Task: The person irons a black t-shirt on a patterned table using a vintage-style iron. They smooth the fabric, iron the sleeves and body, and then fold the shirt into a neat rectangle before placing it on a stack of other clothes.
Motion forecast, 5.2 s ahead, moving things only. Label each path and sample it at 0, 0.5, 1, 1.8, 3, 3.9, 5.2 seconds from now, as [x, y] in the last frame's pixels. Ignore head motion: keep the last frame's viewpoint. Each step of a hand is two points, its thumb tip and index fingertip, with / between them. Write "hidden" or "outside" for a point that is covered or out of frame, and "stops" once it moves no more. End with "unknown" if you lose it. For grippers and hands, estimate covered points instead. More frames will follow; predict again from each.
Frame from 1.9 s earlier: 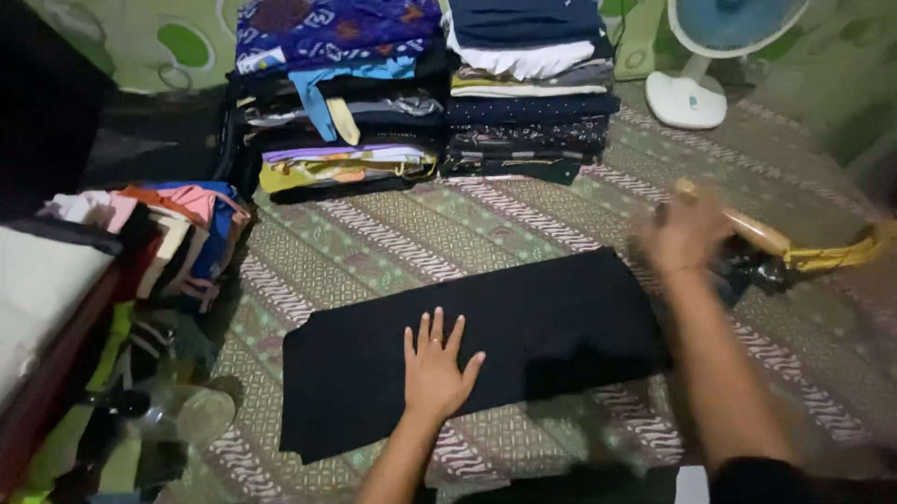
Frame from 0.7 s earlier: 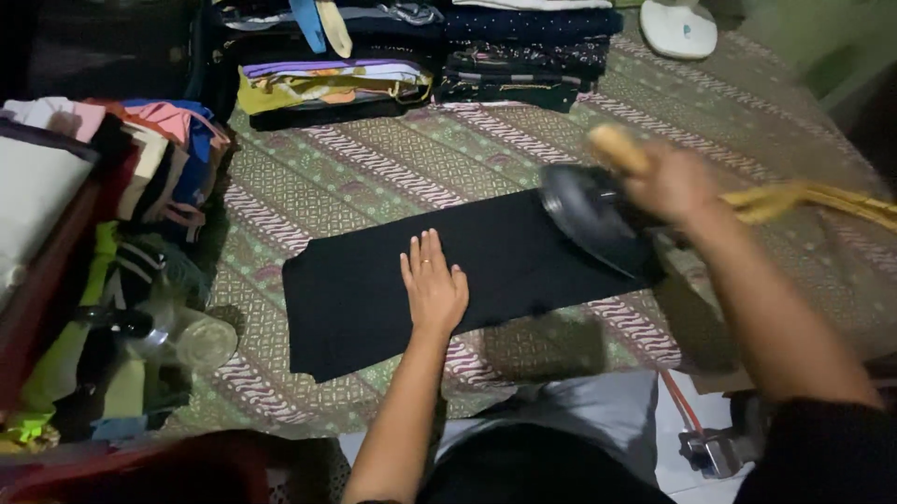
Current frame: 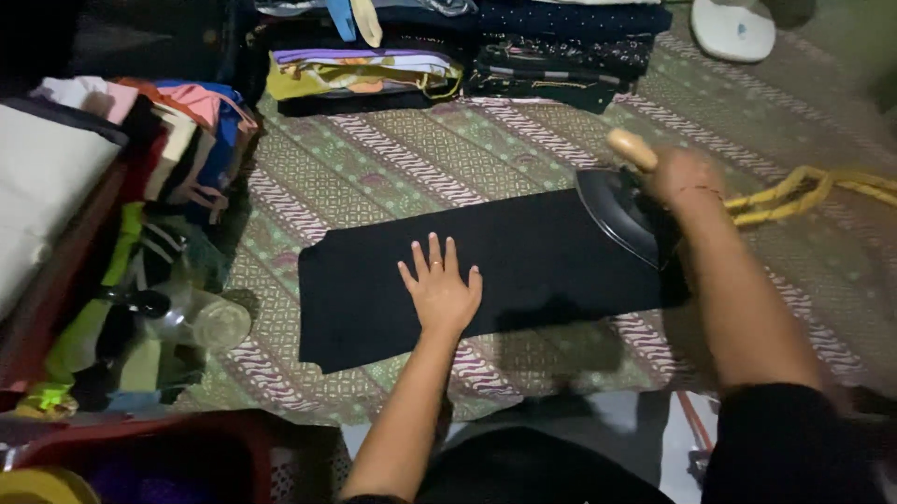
iron with wooden handle: [639, 206] [566, 230] [460, 255] [433, 255] [610, 215] [585, 230] [740, 198]
left hand: [474, 272]/[449, 242] [421, 259]/[403, 235] [351, 266]/[349, 266] [334, 267]/[332, 265] [464, 263]/[438, 235] [405, 246]/[389, 241] [398, 236]/[361, 222]
right hand: [650, 185]/[655, 169] [566, 211]/[562, 197] [453, 239]/[453, 224] [435, 229]/[425, 220] [615, 179]/[621, 177] [583, 208]/[580, 197] [641, 223]/[666, 228]

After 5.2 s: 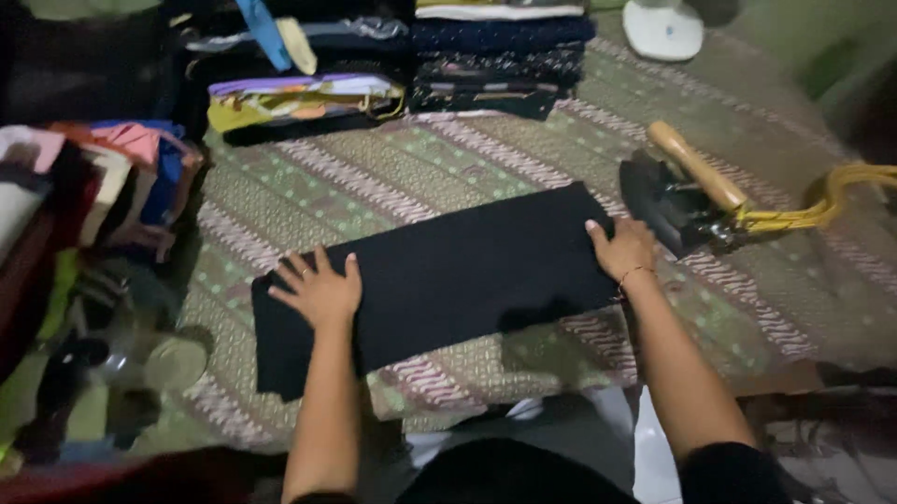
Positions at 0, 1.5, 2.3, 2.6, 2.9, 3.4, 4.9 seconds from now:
black t-shirt: [442, 284] [472, 310] [427, 307] [436, 311] [438, 312] [448, 304] [467, 285]
left hand: [352, 259]/[314, 248] [470, 270]/[488, 248] [366, 314]/[350, 272] [373, 335]/[354, 285] [441, 299]/[420, 257] [414, 290]/[371, 266] [404, 387]/[410, 352]
right hand: [592, 226]/[617, 228] [559, 222]/[578, 239] [545, 291]/[545, 264] [526, 310]/[528, 281] [502, 293]/[511, 256] [512, 267]/[540, 244] [570, 345]/[562, 341]

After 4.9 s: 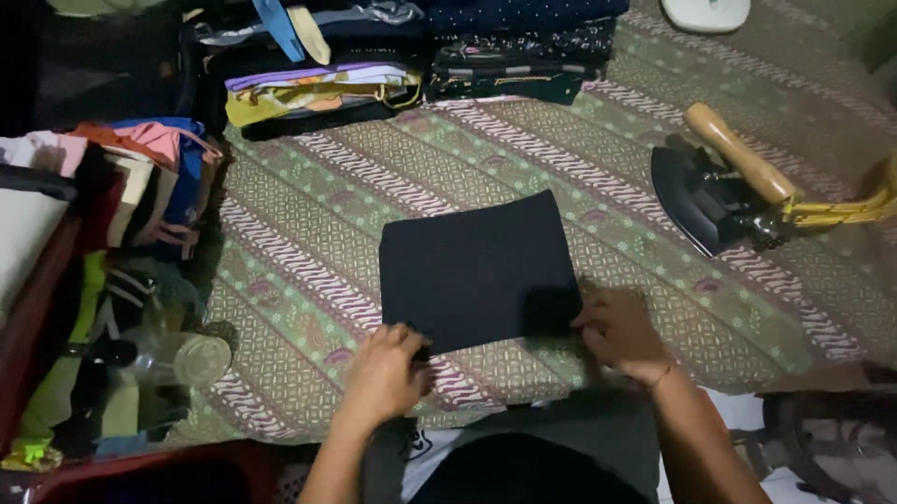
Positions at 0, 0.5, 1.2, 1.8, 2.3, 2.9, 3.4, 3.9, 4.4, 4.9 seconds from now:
black t-shirt: [478, 274] [469, 278] [471, 269] [478, 266] [449, 283] stops
iron with wooden handle: [719, 189] [719, 189] [719, 189] [719, 189] [695, 183] [646, 215] [482, 231] [458, 264] [407, 222] [423, 335]
left hand: [417, 376]/[422, 342] [405, 243]/[382, 232] [376, 224]/[373, 227] [471, 243]/[447, 215] [404, 269]/[371, 249] [398, 290]/[387, 303] [410, 341]/[386, 341] [421, 341]/[393, 321] [411, 342]/[392, 323] [357, 341]/[349, 339]
right hand: [588, 334]/[580, 330] [524, 276]/[542, 239] [539, 186]/[550, 187] [500, 239]/[519, 207] [703, 140]/[733, 126] [668, 185]/[681, 163] [496, 181]/[496, 174] [475, 235]/[469, 220] [410, 182]/[408, 172] [429, 316]/[449, 325]

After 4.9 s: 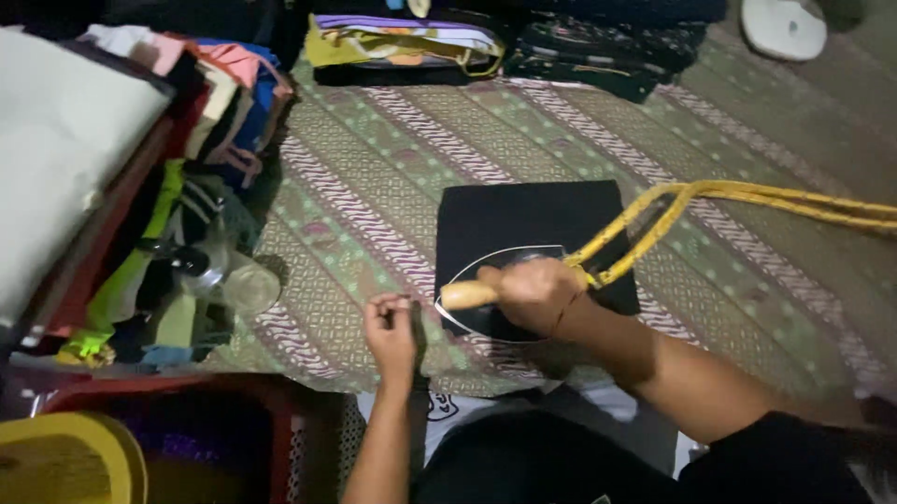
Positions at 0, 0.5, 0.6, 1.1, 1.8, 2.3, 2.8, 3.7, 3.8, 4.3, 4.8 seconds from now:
iron with wooden handle: [507, 291] [569, 296] [600, 290] [610, 237] [596, 216] [521, 214] [496, 195] [624, 241] [616, 233] [696, 187] [719, 195]
left hand: [406, 301]/[399, 298] [474, 286]/[478, 262] [491, 290]/[479, 255] [527, 242]/[501, 210] [463, 210]/[449, 190] [427, 225]/[416, 204] [394, 217]/[391, 204] [501, 235]/[482, 208] [502, 235]/[480, 208] [497, 231]/[471, 202] [597, 239]/[553, 227]
right hand: [491, 285]/[509, 297] [567, 288]/[560, 271] [623, 286]/[625, 286] [625, 218]/[634, 209] [605, 190]/[602, 184] [513, 198]/[509, 192] [480, 161]/[486, 160] [620, 226]/[624, 215] [640, 221]/[644, 216] [714, 145]/[720, 140] [593, 236]/[585, 241]

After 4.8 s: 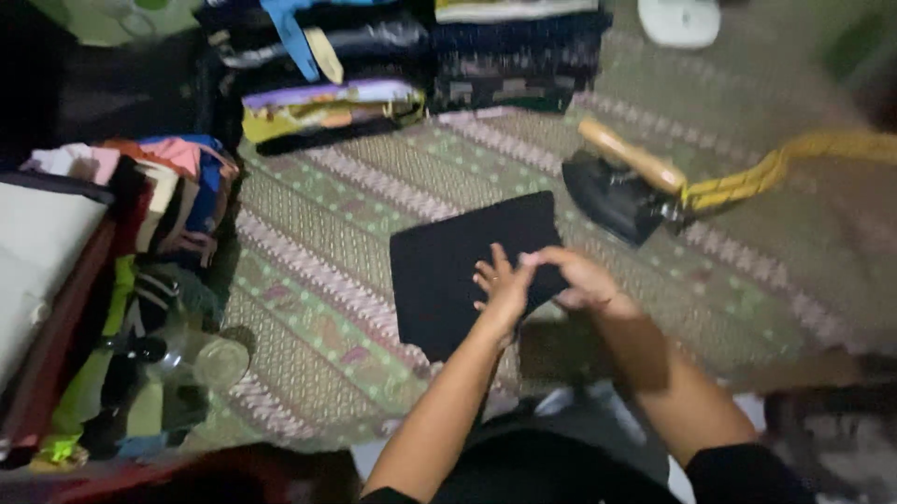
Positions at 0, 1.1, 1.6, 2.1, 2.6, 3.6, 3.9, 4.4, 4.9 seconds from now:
black t-shirt: [469, 266] [470, 212] [495, 268] [489, 266] [489, 261] [475, 253] stops
left hand: [530, 257]/[493, 251] [426, 273]/[407, 272] [458, 353]/[443, 354] [423, 223]/[415, 223] [440, 260]/[419, 251] [508, 307]/[496, 273] [493, 287]/[463, 257] [446, 220]/[417, 209] [419, 208]/[403, 196]
right hand: [535, 252]/[530, 258] [528, 275]/[539, 268] [578, 331]/[583, 325] [531, 236]/[544, 231] [531, 256]/[547, 244] [510, 319]/[517, 279] [538, 292]/[559, 255] [496, 224]/[515, 193] [485, 203]/[512, 176]

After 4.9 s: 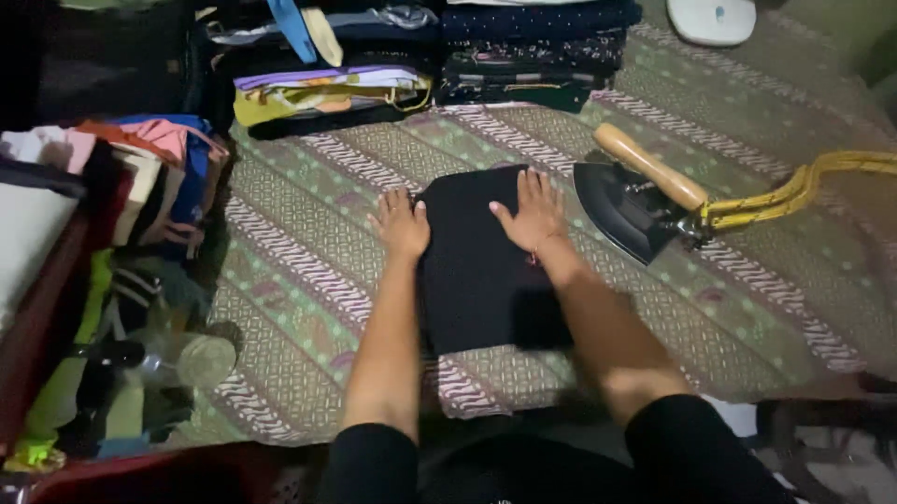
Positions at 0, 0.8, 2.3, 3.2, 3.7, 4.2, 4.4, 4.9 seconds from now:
iron with wooden handle: [638, 200] [625, 204] [533, 203] [459, 205] [485, 307] [480, 380] [509, 375] [569, 315]
left hand: [421, 205]/[404, 190] [423, 247]/[412, 252] [418, 209]/[404, 203] [446, 357]/[421, 315] [434, 363]/[413, 349] [307, 321]/[312, 298] [370, 284]/[390, 268] [462, 290]/[444, 263]
right hand: [493, 204]/[523, 174] [620, 165]/[644, 162] [526, 157]/[540, 128] [447, 172]/[431, 148] [469, 283]/[451, 273] [464, 394]/[460, 394] [497, 395]/[494, 383] [570, 304]/[581, 266]

